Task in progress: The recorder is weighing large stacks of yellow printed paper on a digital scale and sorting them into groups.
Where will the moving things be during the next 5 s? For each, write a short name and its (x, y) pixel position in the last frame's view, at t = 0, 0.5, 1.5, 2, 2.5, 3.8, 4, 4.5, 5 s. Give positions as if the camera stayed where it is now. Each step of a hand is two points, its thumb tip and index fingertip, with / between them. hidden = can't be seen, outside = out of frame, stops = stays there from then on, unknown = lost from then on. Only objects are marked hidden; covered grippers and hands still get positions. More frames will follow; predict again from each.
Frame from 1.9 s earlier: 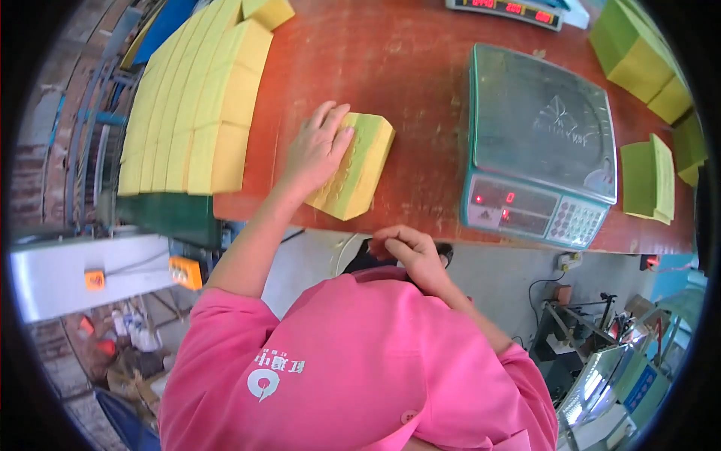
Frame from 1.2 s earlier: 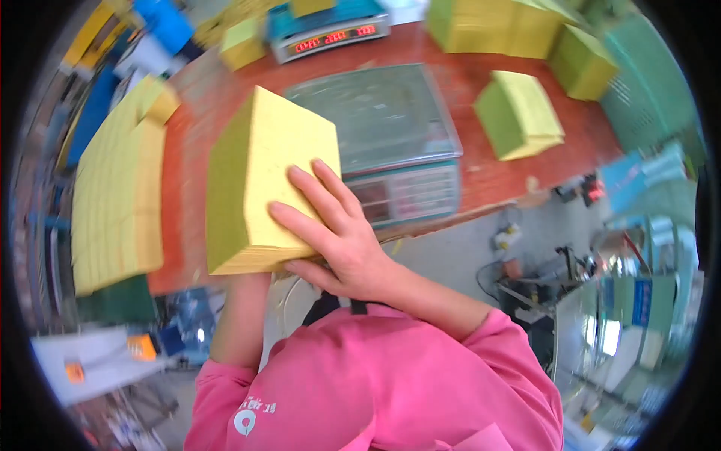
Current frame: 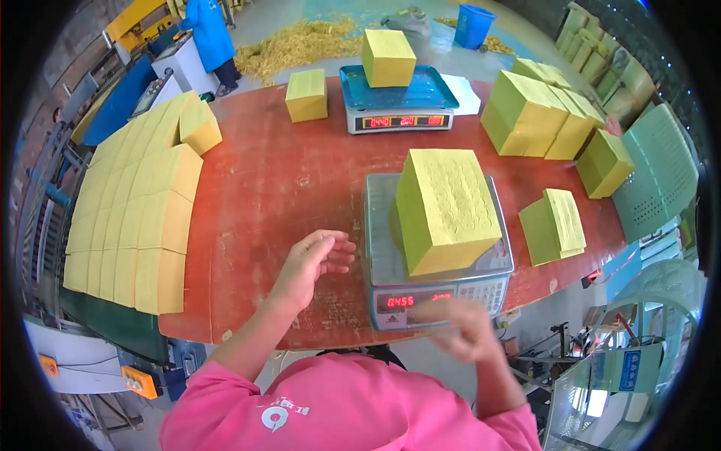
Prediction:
stack of yellow paper: (552, 227) (552, 227) (549, 236) (539, 244) (544, 289) (545, 252) (570, 248) (551, 273) (556, 255)
left hand: (327, 236)/(344, 239) (283, 259)/(281, 253) (542, 213)/(534, 198) (552, 244)/(539, 232) (557, 287)/(542, 263) (544, 251)/(538, 238) (560, 265)/(559, 238) (526, 257)/(531, 256) (538, 261)/(543, 251)
right hand: (441, 334)/(426, 313) (526, 302)/(520, 293) (573, 267)/(568, 256) (557, 223)/(547, 221) (566, 294)/(556, 287) (562, 259)/(555, 252) (574, 274)/(578, 253) (584, 281)/(571, 271) (584, 272)/(583, 257)

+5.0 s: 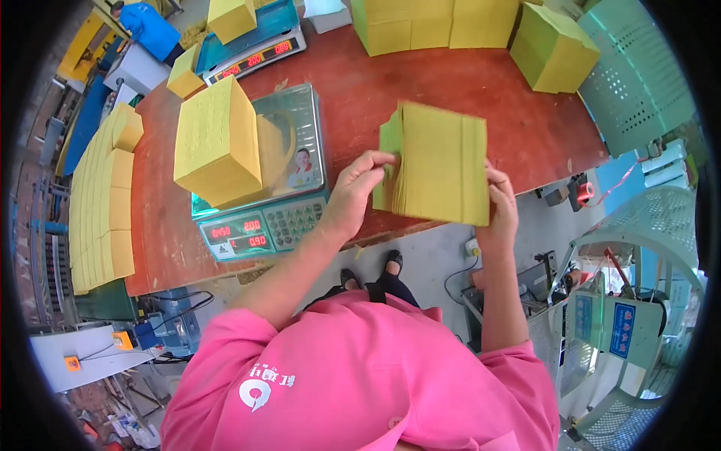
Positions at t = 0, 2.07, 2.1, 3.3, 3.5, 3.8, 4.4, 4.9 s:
stack of yellow paper: (437, 163) (153, 123) (154, 123) (186, 113) (183, 119) stops
left hand: (380, 173)/(394, 158) (131, 94)/(171, 83) (132, 95)/(172, 84) (168, 116)/(194, 105) (150, 186)/(161, 174) (180, 250)/(165, 244) (170, 239)/(160, 231) (131, 167)/(119, 133)
right hand: (492, 187)/(485, 164) (241, 80)/(236, 89) (242, 82)/(237, 91) (261, 73)/(269, 69) (353, 90)/(361, 75) (440, 169)/(450, 153) (437, 173)/(445, 158) (437, 181)/(447, 166)

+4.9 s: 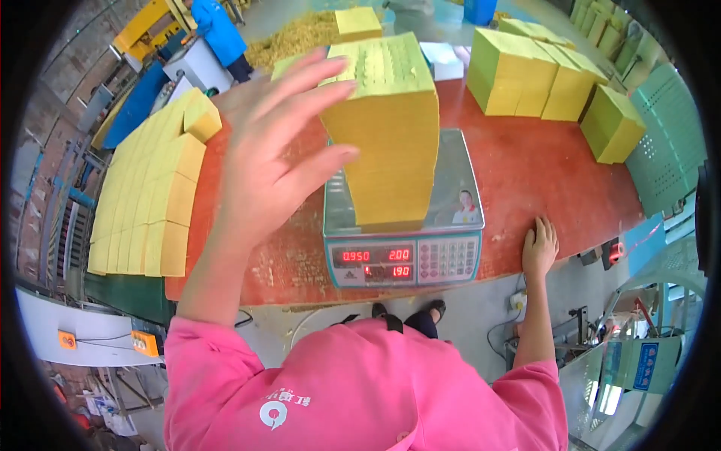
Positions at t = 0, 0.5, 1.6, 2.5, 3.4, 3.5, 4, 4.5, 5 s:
thin bunch of yellow paper sheets: hidden (384, 57) (511, 219) (510, 217) (508, 214) (508, 214) (523, 207) (512, 219) (511, 219)
left hand: (352, 144)/(350, 93) (369, 94)/(375, 75) (480, 283)/(488, 263) (380, 88)/(381, 67) (376, 91)/(379, 83) (373, 88)/(376, 82) (532, 263)/(547, 247) (438, 310)/(435, 300) (321, 264)/(309, 244)
right hand: (535, 233)/(542, 221) (533, 229)/(540, 218) (532, 209)/(534, 194) (531, 208)/(529, 194) (514, 214)/(513, 199) (515, 211)/(514, 197) (557, 194)/(532, 181) (527, 213)/(519, 199) (533, 193)/(535, 171)

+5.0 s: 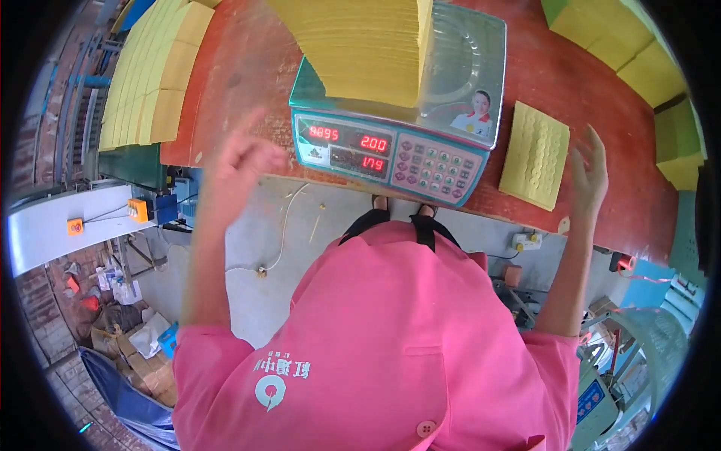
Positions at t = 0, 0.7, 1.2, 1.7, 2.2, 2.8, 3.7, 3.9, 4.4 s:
stack of yellow paper: (372, 70) (367, 81) (405, 103) (581, 129) (647, 144) (669, 164) (661, 144) stops
stack of yellow paper: (355, 18) outside (370, 22) (558, 45) (650, 94) (684, 141) stops
left hand: (268, 148)/(265, 121) outside outside outside/(554, 24) (668, 90)/(654, 95) (692, 144)/(680, 128) (200, 163)/(198, 140) (189, 190)/(180, 167) (165, 99)/(174, 90)
right hand: (576, 151)/(589, 128) (456, 2)/(436, 6) (413, 149)/(386, 137) (596, 150)/(571, 138) (661, 157)/(647, 148) (645, 183)/(647, 174) (286, 171)/(272, 169) (268, 186)/(260, 183) (259, 137)/(253, 122)

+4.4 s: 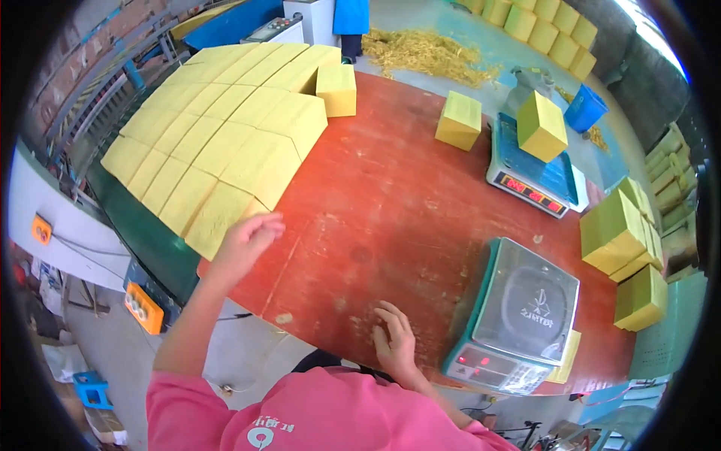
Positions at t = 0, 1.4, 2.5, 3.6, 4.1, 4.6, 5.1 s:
stack of yellow paper: (223, 223) (226, 223) (325, 331) (337, 309) (546, 291) (538, 293) (542, 296)
left hand: (274, 229)/(281, 217) (215, 217)/(210, 195) (352, 309)/(366, 289) (307, 298)/(325, 289) (514, 288)/(533, 286) (414, 268)/(403, 251) (275, 176)/(250, 145)
right hand: (381, 329)/(380, 313) (391, 331)/(388, 320) (338, 368)/(329, 352) (359, 363)/(357, 351) (566, 329)/(575, 306) (557, 318)/(558, 296) (428, 336)/(421, 318)

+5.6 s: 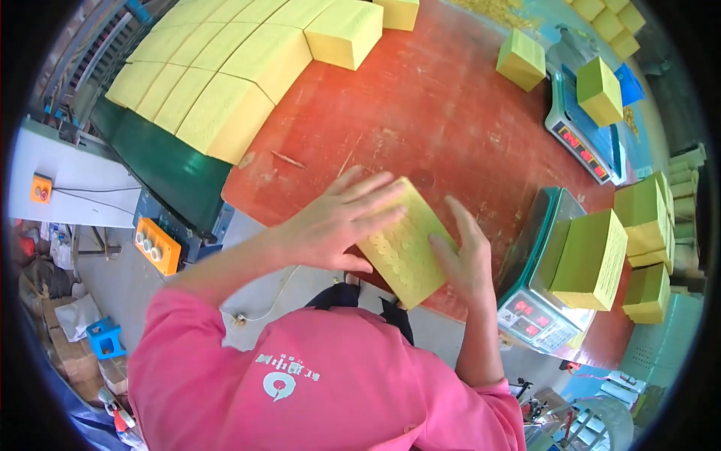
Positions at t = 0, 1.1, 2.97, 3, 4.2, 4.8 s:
thin bunch of yellow paper sheets: (579, 336) (579, 336) (579, 336) (579, 336) (579, 336) (573, 313)
stack of yellow paper: (403, 241) (472, 318) (621, 257) stops
left hand: (361, 270)/(400, 215) (439, 340)/(454, 313) (509, 181)/(494, 163) (476, 187)/(466, 172) (525, 336)/(523, 337) (579, 305)/(589, 285)
right hand: (442, 239)/(454, 205) (532, 325)/(519, 295) (616, 312)/(611, 295) (606, 329)/(602, 314) (516, 356)/(513, 348) (541, 376)/(538, 369)

